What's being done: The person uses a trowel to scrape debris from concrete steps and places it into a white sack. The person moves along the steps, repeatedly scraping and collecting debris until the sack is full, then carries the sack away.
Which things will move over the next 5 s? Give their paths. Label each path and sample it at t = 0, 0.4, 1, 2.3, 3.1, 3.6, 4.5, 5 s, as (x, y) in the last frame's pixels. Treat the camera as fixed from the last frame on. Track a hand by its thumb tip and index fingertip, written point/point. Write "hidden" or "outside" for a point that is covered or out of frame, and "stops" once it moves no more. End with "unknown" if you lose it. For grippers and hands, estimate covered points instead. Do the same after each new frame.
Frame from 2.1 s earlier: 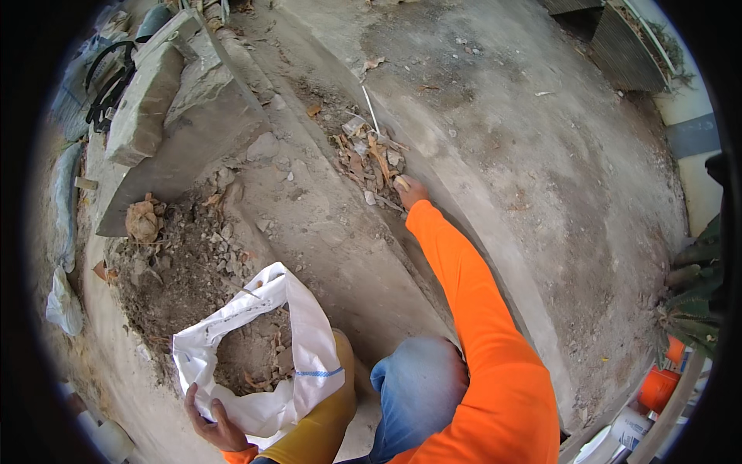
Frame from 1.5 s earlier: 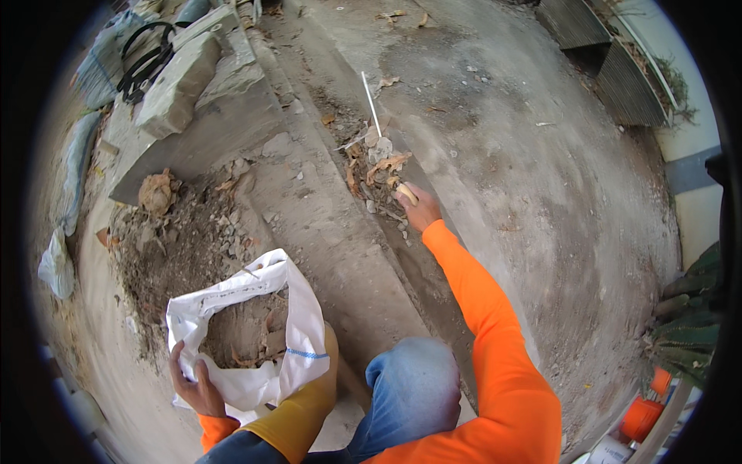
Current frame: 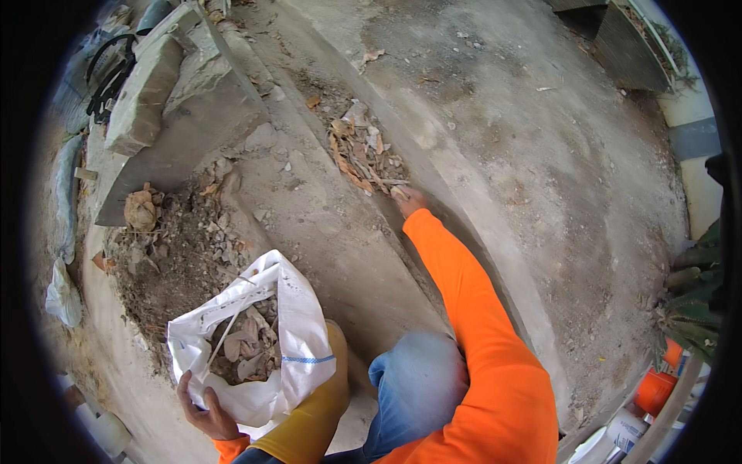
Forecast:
white woven sack: (250, 343) (254, 341) (264, 338) (250, 343) (254, 339) (265, 331) (262, 399) (265, 448)
trowel with wooden handle: (394, 190) (406, 182) (338, 231) (380, 159) (387, 163) (272, 333) (159, 317) (107, 352)
left hand: (207, 392)/(188, 373) (207, 388)/(189, 370) (208, 384)/(189, 365) (205, 396)/(187, 375) (207, 385)/(189, 367) (209, 379)/(192, 364) (220, 459)/(226, 455) outside
right hand: (393, 194)/(397, 191) (409, 190)/(415, 181) (365, 256)/(354, 229) (380, 163)/(385, 156) (393, 178)/(396, 160) (316, 332)/(289, 309) (215, 405)/(212, 381) outside/(202, 452)

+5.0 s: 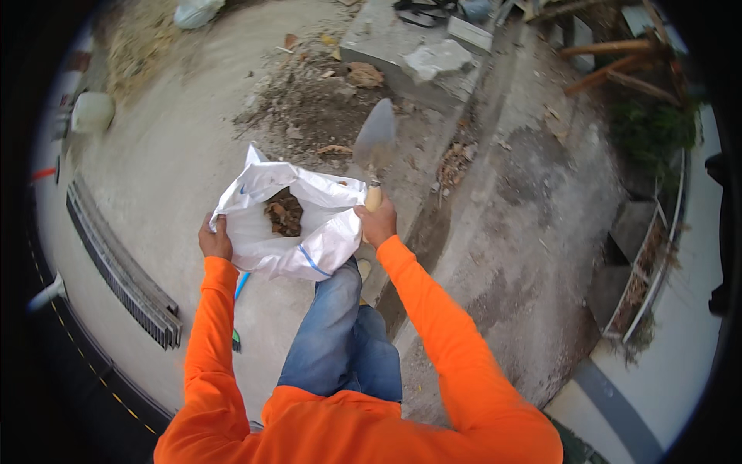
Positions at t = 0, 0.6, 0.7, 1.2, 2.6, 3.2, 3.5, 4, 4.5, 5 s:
white woven sack: (290, 220) (263, 243) (264, 243) (262, 226) (262, 226) (262, 226) (262, 226) (262, 226) (262, 226) hidden
trowel with wooden handle: (374, 148) (474, 247) (482, 250) (564, 192) (540, 145) (506, 153) (511, 160) (489, 87) (475, 108) (489, 76)
left hand: (218, 216)/(213, 213) (238, 270)/(218, 289) (251, 274)/(236, 298) (300, 296)/(291, 303) (590, 214)/(577, 222) (564, 139)/(555, 138) (564, 135)/(551, 133) (544, 142)/(532, 135) stops
right hand: (357, 208)/(367, 200) (467, 272)/(475, 272) (482, 273)/(491, 273) (552, 212)/(560, 212) (534, 131)/(537, 133) (515, 147)/(517, 147) (512, 154)/(511, 155) (509, 94)/(505, 90) (495, 114)/(487, 105) (503, 86)/(501, 84)

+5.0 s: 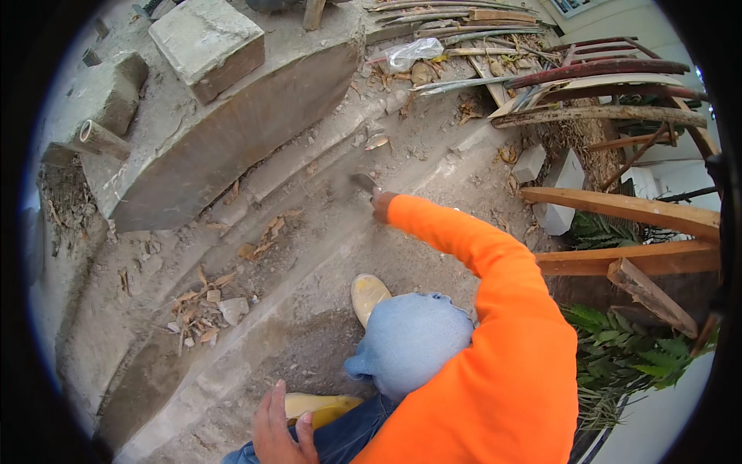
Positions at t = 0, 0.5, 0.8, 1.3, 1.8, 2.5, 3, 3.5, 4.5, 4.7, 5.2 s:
trowel with wooden handle: (366, 186) (369, 188) (415, 156) (398, 167) (396, 168) (384, 166) (380, 173) (366, 163) (270, 254) (280, 264) (332, 223)
small red and white wrapper: (377, 142) (367, 166) (297, 263) stops
left hand: (306, 418)/(280, 388) (306, 405)/(283, 375) (304, 397)/(282, 373) (299, 367)/(270, 346) (301, 354)/(275, 326) (296, 372)/(267, 351) (305, 376)/(275, 353) (304, 393)/(275, 369) (334, 419)/(300, 392) (328, 429)/(293, 401) (319, 438)/(287, 410)
right hand: (381, 214)/(383, 207) (394, 203)/(388, 196) (431, 153)/(442, 142) (412, 163)/(422, 155) (415, 162)/(424, 154) (399, 167)/(404, 159) (395, 174)/(400, 164) (384, 165)/(388, 156) (283, 259)/(276, 246) (304, 250)/(294, 241) (334, 227)/(340, 209)

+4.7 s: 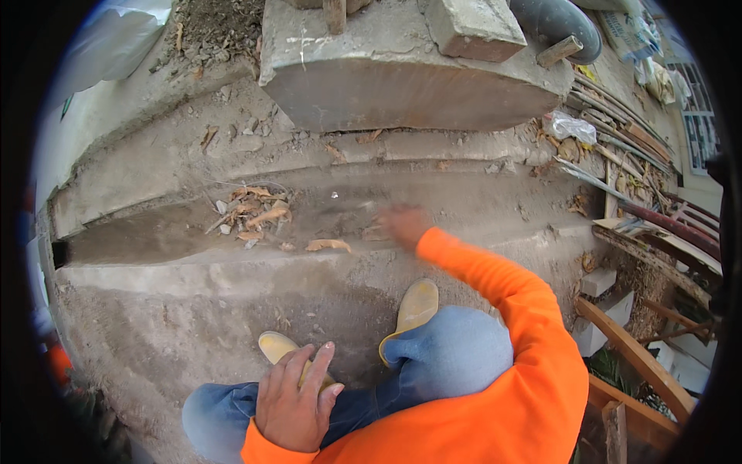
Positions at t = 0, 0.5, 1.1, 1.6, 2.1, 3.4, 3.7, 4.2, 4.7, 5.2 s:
white woven sack: (116, 41) (116, 41) (116, 41) (116, 41) (116, 41) (62, 382) (80, 369) (79, 348) (126, 295) (153, 314)
trowel with wooden handle: (362, 223) (425, 219) (402, 215) (384, 196) (405, 208) (376, 199) (306, 177) (53, 290) (98, 219) (130, 205)
left hand: (332, 393)/(324, 351) (318, 397)/(311, 356) (335, 382)/(317, 341) (280, 409)/(268, 355) unknown
right hand: (391, 225)/(387, 212) (427, 224)/(438, 213) (413, 223)/(418, 218) (400, 206)/(393, 192) (419, 247)/(428, 232) (418, 230)/(426, 207) (347, 199)/(348, 168) (71, 327)/(71, 304) (113, 247)/(115, 227) (153, 226)/(153, 206)

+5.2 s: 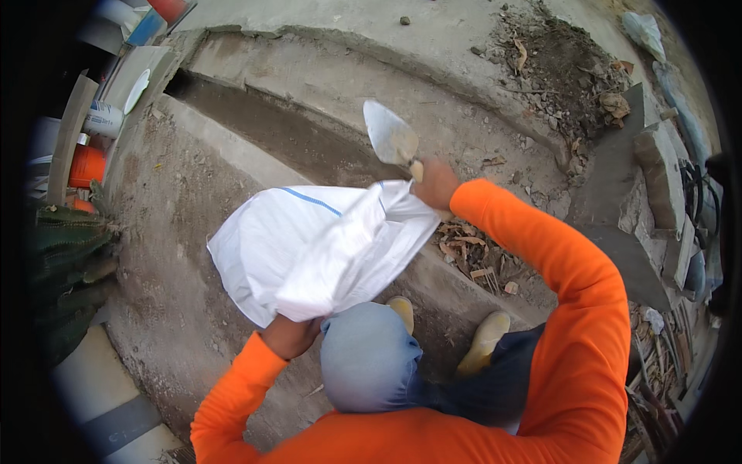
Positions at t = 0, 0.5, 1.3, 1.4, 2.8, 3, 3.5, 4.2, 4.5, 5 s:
white woven sack: (319, 249) (314, 252) (372, 237) (373, 237) (339, 261) (326, 264) (351, 266) (353, 265) (346, 262) (325, 266)
trowel with wooden handle: (395, 142) (382, 175) (546, 300) (553, 306) (494, 250) (428, 248) (541, 288) (511, 289) (516, 282) (478, 241)
left hand: (326, 321)/(326, 303) (320, 236)/(304, 214) (333, 227)/(330, 187) (346, 253)/(363, 216) (368, 309)/(379, 305) (374, 310)/(381, 306) (363, 312)/(377, 312) (360, 310)/(372, 312) (361, 314)/(370, 313) (371, 313)/(377, 309)
right hand: (413, 186)/(419, 167) (388, 226)/(399, 208) (548, 319)/(554, 313) (559, 325)/(564, 321) (517, 275)/(524, 267) (454, 278)/(461, 263) (555, 303)/(560, 298) (518, 294)/(521, 292) (524, 291)/(530, 288) (496, 270)/(505, 260)

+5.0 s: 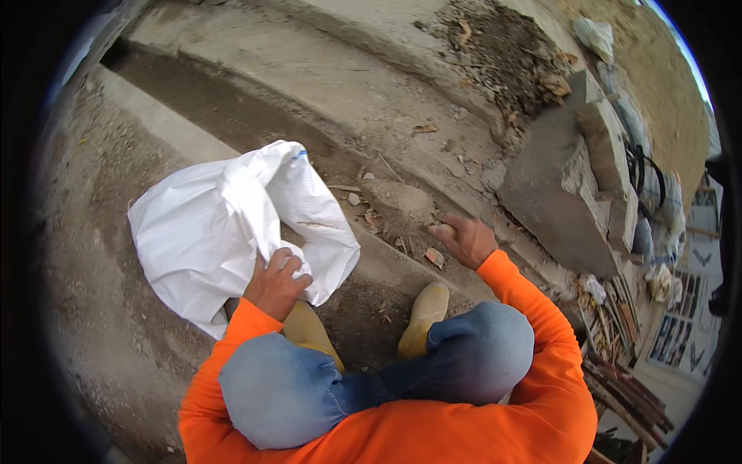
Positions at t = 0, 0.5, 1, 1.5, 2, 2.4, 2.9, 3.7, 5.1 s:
white woven sack: (243, 234) (263, 230) (281, 232) (270, 231) (247, 232) (262, 230) (276, 234) (266, 232) (269, 236)
trowel with wooden handle: (412, 204) (441, 226) (470, 270) (459, 264) (421, 220) (413, 222) (475, 284) (439, 249) (436, 250)
small red and white wrapper: (435, 258) (435, 258) (435, 258) (435, 258) (435, 258) (435, 258) (435, 258) (443, 253) (314, 245)
left hand: (297, 287)/(304, 281) (283, 285)/(295, 281) (273, 282)/(287, 276) (280, 286)/(291, 282) (291, 284)/(302, 282) (282, 286)/(295, 283) (268, 286)/(282, 280) (283, 286)/(296, 282) (267, 298)/(282, 294)
right hand: (433, 233)/(441, 224) (467, 252)/(470, 242) (473, 277)/(476, 274) (466, 271)/(469, 268) (442, 244)/(446, 235) (448, 245)/(450, 233) (482, 291)/(485, 289) (457, 261)/(462, 255) (438, 257)/(442, 251)

